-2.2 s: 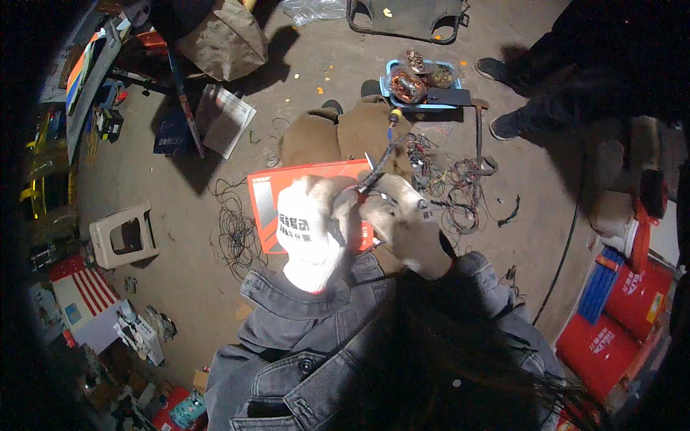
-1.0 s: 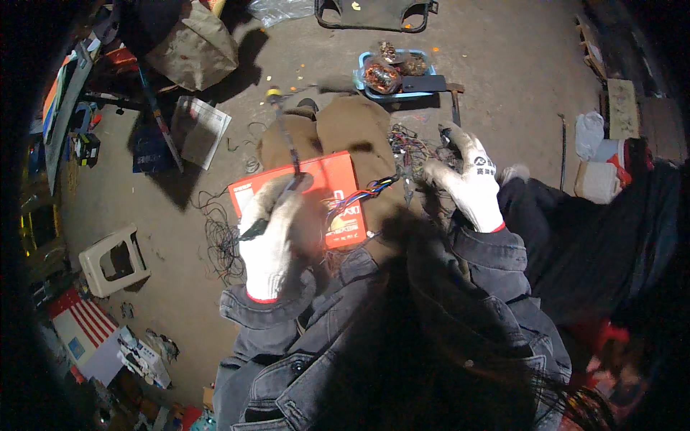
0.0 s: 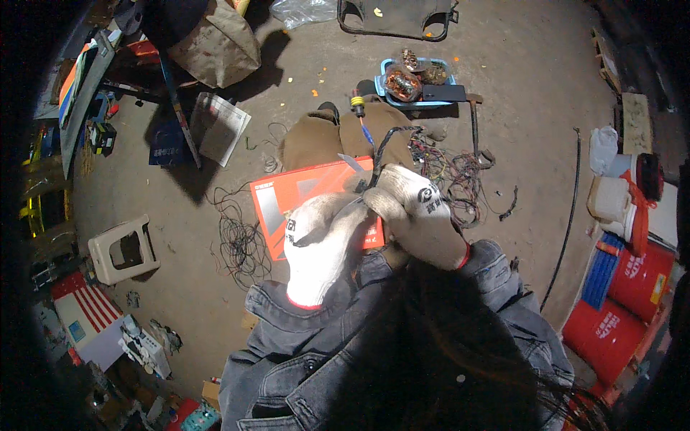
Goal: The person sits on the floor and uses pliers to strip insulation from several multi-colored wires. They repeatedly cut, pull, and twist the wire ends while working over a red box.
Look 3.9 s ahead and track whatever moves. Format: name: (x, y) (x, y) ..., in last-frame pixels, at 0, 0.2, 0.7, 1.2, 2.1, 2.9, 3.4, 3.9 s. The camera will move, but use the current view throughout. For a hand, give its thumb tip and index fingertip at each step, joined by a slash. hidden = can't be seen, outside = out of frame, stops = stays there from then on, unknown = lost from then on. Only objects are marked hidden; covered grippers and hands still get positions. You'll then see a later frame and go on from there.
multi-colored wire harness with connectors: (370, 190) (369, 188) (379, 206) (375, 192) (386, 206) (384, 194) (358, 207) (371, 189)
small knife: (354, 165) (356, 167) (414, 137) (367, 166) hidden hidden hidden hidden
left hand: (358, 217)/(357, 206) (355, 216)/(358, 206) (362, 229)/(366, 211) (363, 220)/(366, 210) (384, 232)/(379, 208) (372, 213)/(379, 208) (357, 221)/(362, 185) (361, 221)/(354, 205)
right hand: (377, 216)/(365, 200) (376, 212)/(366, 199) (414, 167)/(411, 151) (380, 203)/(376, 191) (403, 194)/(410, 169) (431, 156)/(447, 146) (473, 150)/(478, 134) (368, 212)/(370, 185)

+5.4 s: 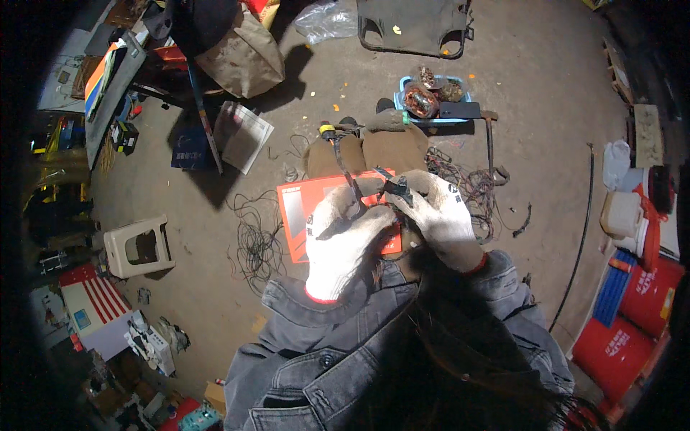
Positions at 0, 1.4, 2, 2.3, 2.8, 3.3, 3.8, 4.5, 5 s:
multi-colored wire harness with connectors: (364, 205) (375, 217) (375, 235) (378, 230) (380, 225) (403, 221) (410, 216) (391, 219) (388, 217)
small knife: (386, 176) hidden (382, 171) (410, 153) (382, 167) (561, 204) (526, 177) (404, 174) (439, 162)
strip of black tape: (398, 191) (375, 194) (344, 209) (419, 183) (385, 202) hidden hidden hidden hidden
left hand: (386, 215)/(378, 197) (364, 200)/(362, 196) (365, 214)/(373, 200) (369, 209)/(379, 191) (378, 212)/(368, 181) (365, 196)/(369, 182) (385, 218)/(381, 200) (371, 215)/(366, 200) (370, 212)/(374, 205)
right hand: (393, 200)/(388, 188) (391, 248)/(389, 214) (388, 211)/(375, 192) (414, 190)/(410, 181) (389, 209)/(383, 197) (551, 203)/(565, 200) (531, 178)/(530, 182) (417, 191)/(412, 184) (450, 191)/(442, 177)

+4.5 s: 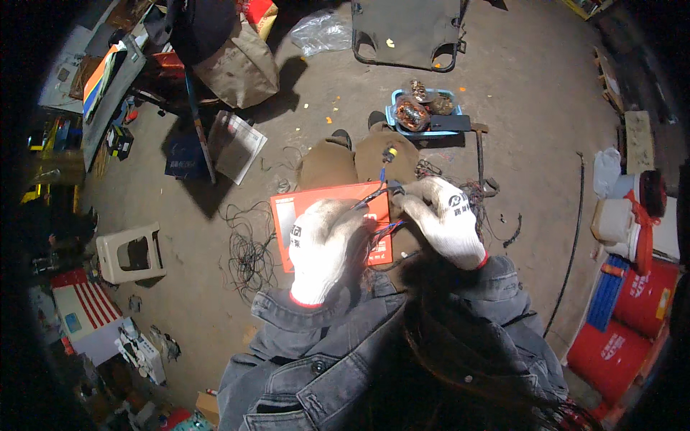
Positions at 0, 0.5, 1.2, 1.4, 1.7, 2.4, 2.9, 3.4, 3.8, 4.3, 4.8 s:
multi-colored wire harness with connectors: (382, 231) (379, 229) (380, 226) (380, 226) (380, 225) (366, 230) (367, 227) (327, 242) (314, 265) (340, 269) (352, 268)
small knife: (395, 186) (429, 174) hidden hidden hidden hidden hidden hidden hidden hidden hidden
tangled pile of wires: (466, 192) (466, 192) (466, 192) (466, 192) (466, 192) (466, 192) (466, 192) (452, 184) (437, 204) (496, 221) (482, 221)
left hand: (362, 226)/(358, 211) (361, 224)/(365, 216) (352, 214)/(355, 204) (352, 217)/(351, 203) (347, 217)/(344, 206) (312, 210)/(309, 200) (310, 204)/(309, 194) (258, 232)/(252, 223) (247, 242)/(237, 235) (263, 231)/(254, 223) (273, 239)/(262, 229)
right hand: (407, 203)/(402, 197) (439, 203)/(432, 189) (437, 189)/(427, 177) (453, 184)/(444, 170) (449, 186)/(432, 171) (420, 187)/(415, 174) (477, 190)/(478, 182) (409, 215)/(419, 179) (441, 220)/(433, 218) (474, 241)/(477, 229) (380, 212)/(378, 210)

